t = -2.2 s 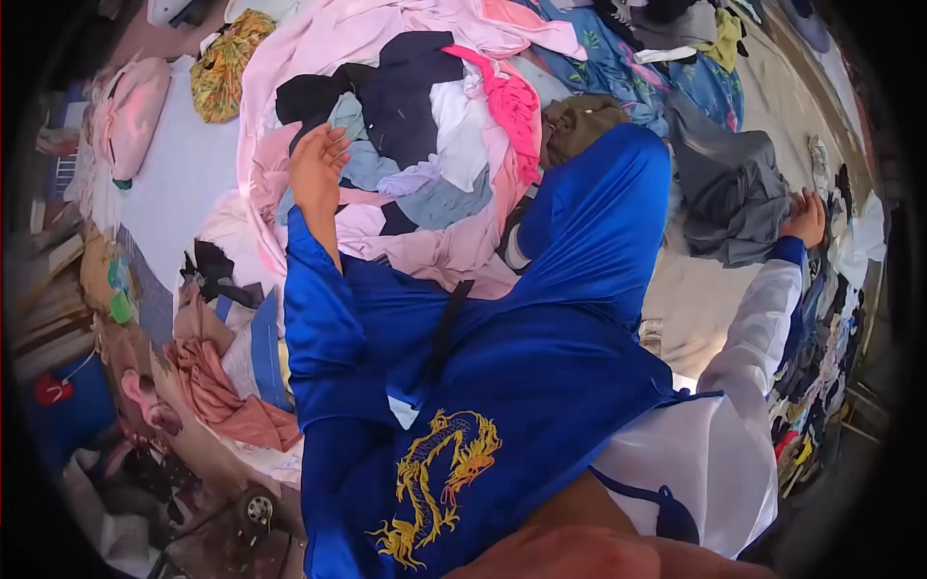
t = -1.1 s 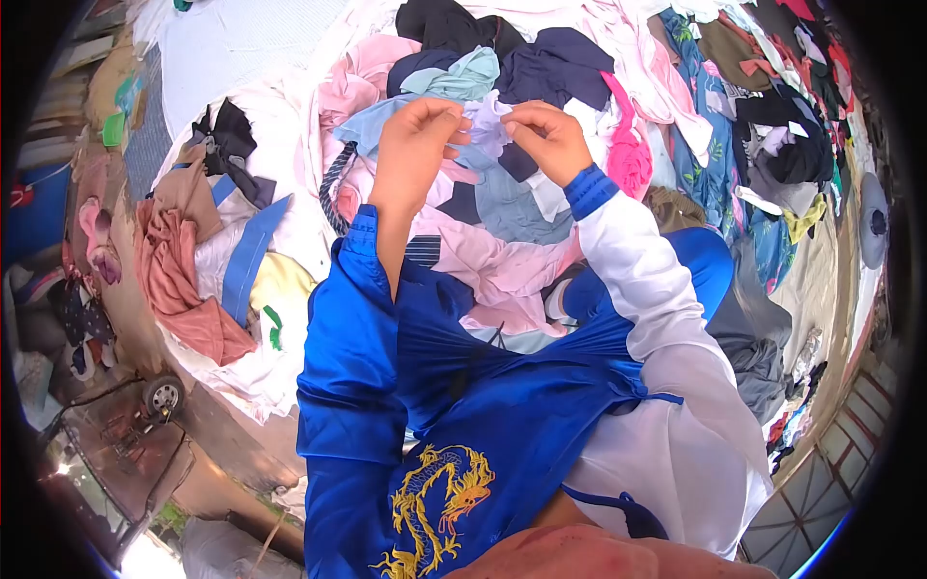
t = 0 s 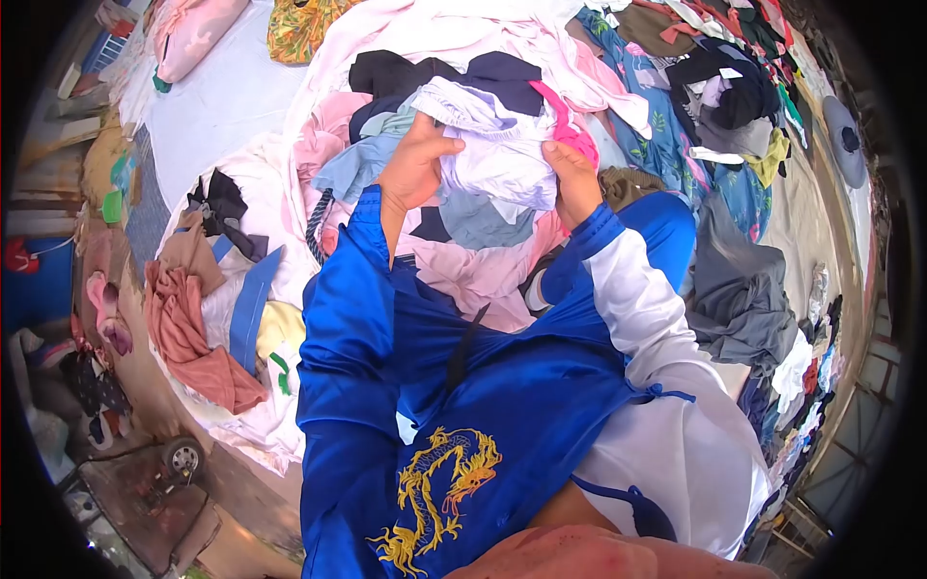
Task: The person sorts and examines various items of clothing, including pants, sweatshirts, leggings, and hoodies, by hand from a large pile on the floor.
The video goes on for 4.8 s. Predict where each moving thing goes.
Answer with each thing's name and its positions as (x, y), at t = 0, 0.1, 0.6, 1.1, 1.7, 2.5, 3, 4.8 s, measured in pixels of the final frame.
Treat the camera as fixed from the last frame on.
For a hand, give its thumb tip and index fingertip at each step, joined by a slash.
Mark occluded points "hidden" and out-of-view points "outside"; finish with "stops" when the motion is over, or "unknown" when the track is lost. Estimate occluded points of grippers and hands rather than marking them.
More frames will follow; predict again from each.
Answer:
small lavender garment: (492, 148) (495, 152) (506, 149) (675, 173) hidden hidden hidden hidden
dark purple-navy trousers: (503, 78) (503, 78) (503, 78) (503, 78) (503, 78) (451, 72) (410, 28) outside
left hand: (463, 144)/(458, 92) (466, 147)/(458, 93) (441, 122)/(444, 113) (420, 110)/(421, 104) (357, 110)/(359, 104) (350, 127)/(355, 122) (381, 112)/(381, 105) unknown
right hand: (547, 144)/(529, 145) (557, 141)/(537, 141) (593, 137)/(573, 138) (737, 179)/(726, 180) (777, 217)/(778, 212) (442, 118)/(444, 118) outside unknown

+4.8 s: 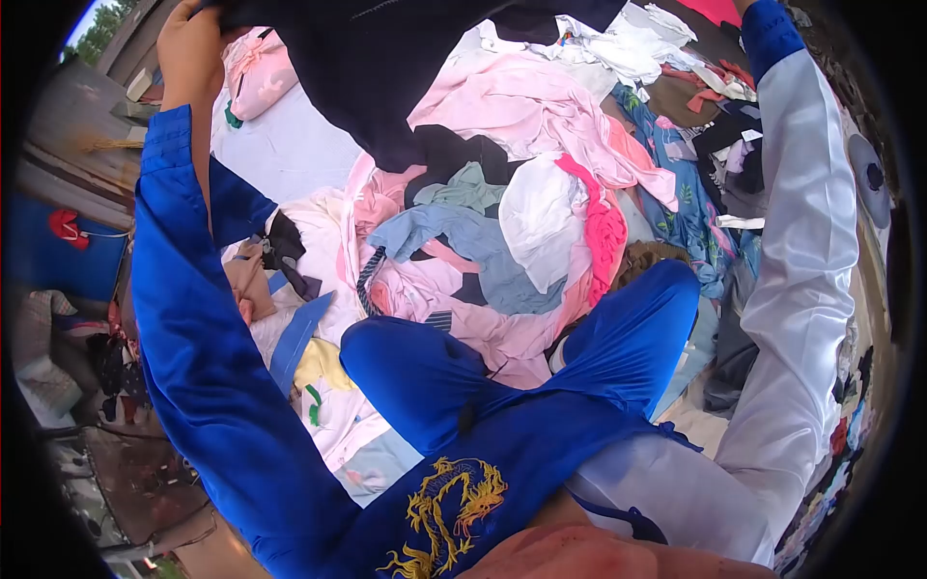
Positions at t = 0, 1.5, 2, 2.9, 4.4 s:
dark purple-navy trousers: (398, 51) (502, 268) (499, 277) (483, 194) (522, 338)
left hand: (223, 19)/(230, 7) (487, 369)/(479, 360) (500, 377)/(485, 374) (421, 239)/(413, 253) (513, 319)/(535, 296)
right hand: outside (584, 322)/(583, 308) (569, 336)/(571, 332) (570, 227)/(570, 230) (506, 320)/(505, 320)

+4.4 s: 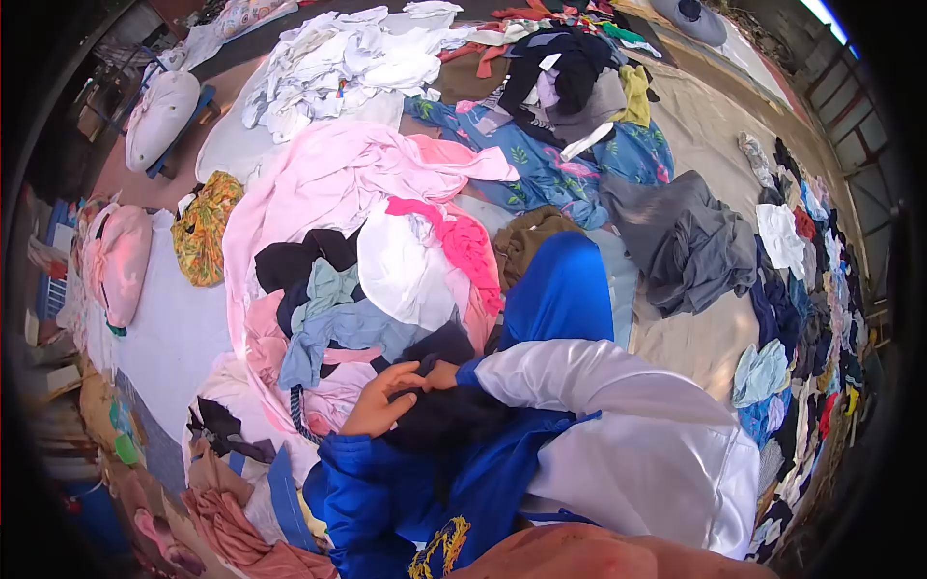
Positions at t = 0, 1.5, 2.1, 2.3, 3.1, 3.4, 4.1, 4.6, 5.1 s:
white shirt with striped cuffs: (406, 268) (406, 268) (364, 275) (361, 262) (358, 162) (326, 295) (358, 405) (347, 189) hidden
left hand: (411, 401)/(417, 368) (255, 333)/(262, 328) (250, 342)/(256, 338) (255, 334)/(260, 330) (354, 311)/(296, 291) (386, 298)/(370, 278) (428, 357)/(432, 350) (402, 358)/(378, 327) (407, 370)/(390, 348)
right hand: (425, 384)/(425, 384) (408, 294)/(410, 281) (421, 332)/(420, 313) (414, 285)/(421, 269) unknown

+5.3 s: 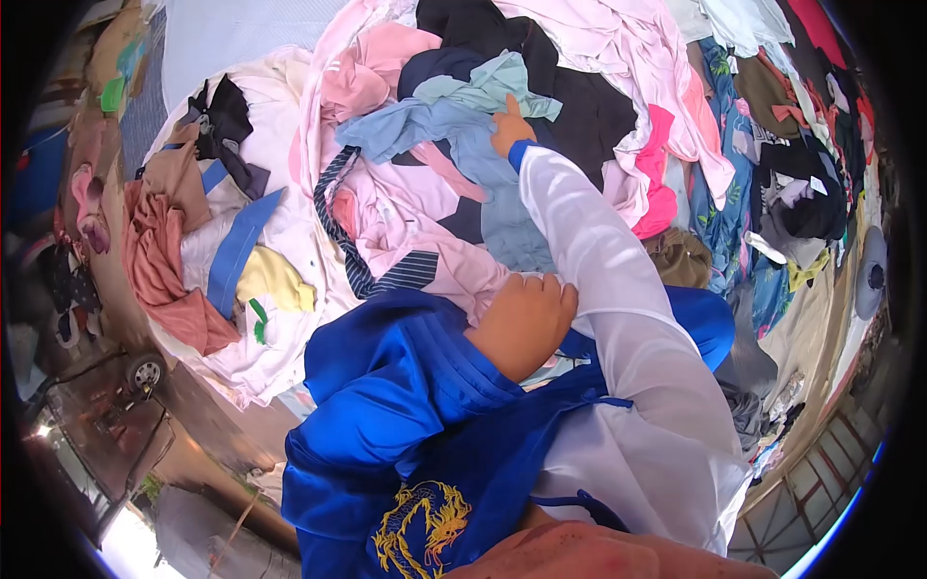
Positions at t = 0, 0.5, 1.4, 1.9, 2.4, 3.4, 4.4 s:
small pale teal garment: (490, 87) (547, 115) (636, 250) (646, 337) (755, 537) hidden hidden
light blue jeans: (478, 156) (478, 156) (478, 156) (478, 156) (478, 156) (512, 186) (590, 229)
left hand: (563, 336)/(561, 292) (537, 222)/(506, 168) (606, 208)/(624, 166) (700, 369)/(710, 333) (638, 303)/(646, 276) (368, 132)/(382, 111) (501, 236)/(493, 191)
right hand: (499, 133)/(498, 121) (601, 93)/(590, 83) (816, 288)/(823, 255) (652, 323)/(654, 298) (725, 547)/(727, 546) (514, 238)/(522, 232) (744, 224)/(759, 173)

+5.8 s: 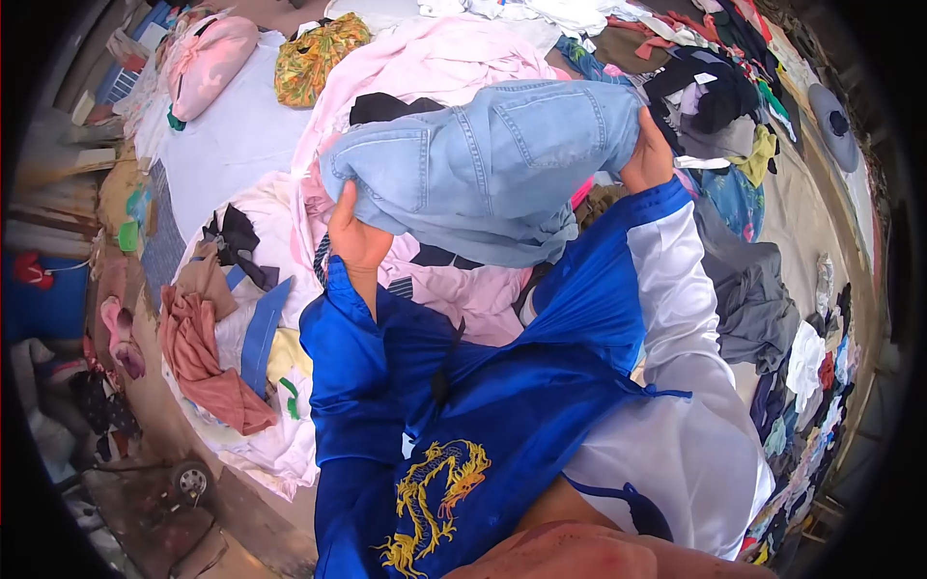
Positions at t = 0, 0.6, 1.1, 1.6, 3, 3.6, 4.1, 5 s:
light blue jeans: (485, 162) (476, 182) (429, 100) (389, 37) (483, 224) (493, 273) (543, 225) (852, 360)
left hand: (350, 181)/(373, 152) (375, 162)/(378, 161) unknown
right hand: (642, 110)/(614, 101) (595, 149)/(585, 149) unknown

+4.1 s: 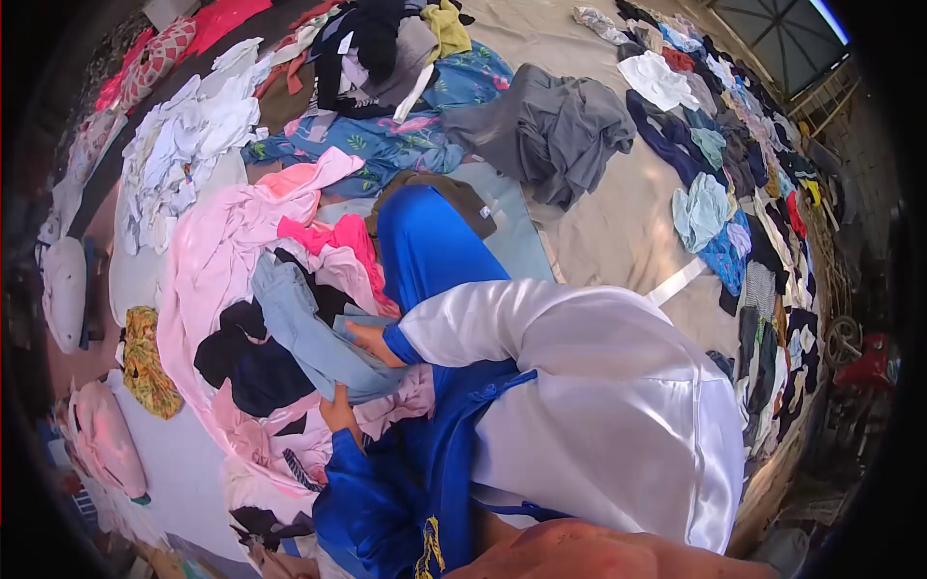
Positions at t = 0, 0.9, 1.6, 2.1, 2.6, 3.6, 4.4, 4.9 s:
light blue jeans: (330, 340) (673, 44) hidden hidden hidden hidden hidden hidden
navy blue leggings: (268, 376) (268, 376) (268, 376) (268, 376) (203, 427) (170, 401) (185, 346) (367, 392)
left hand: (339, 381)/(338, 371) (344, 355)/(343, 341) (210, 423)/(209, 419) (210, 447)/(211, 443) (211, 451)/(209, 449) (227, 424)/(216, 429) (234, 421)/(221, 420) (345, 373)/(338, 367)
right hand: (345, 321)/(340, 354) (788, 85)/(794, 84) (290, 297)/(289, 292) (349, 384)/(333, 378) (162, 391)/(158, 378) unknown

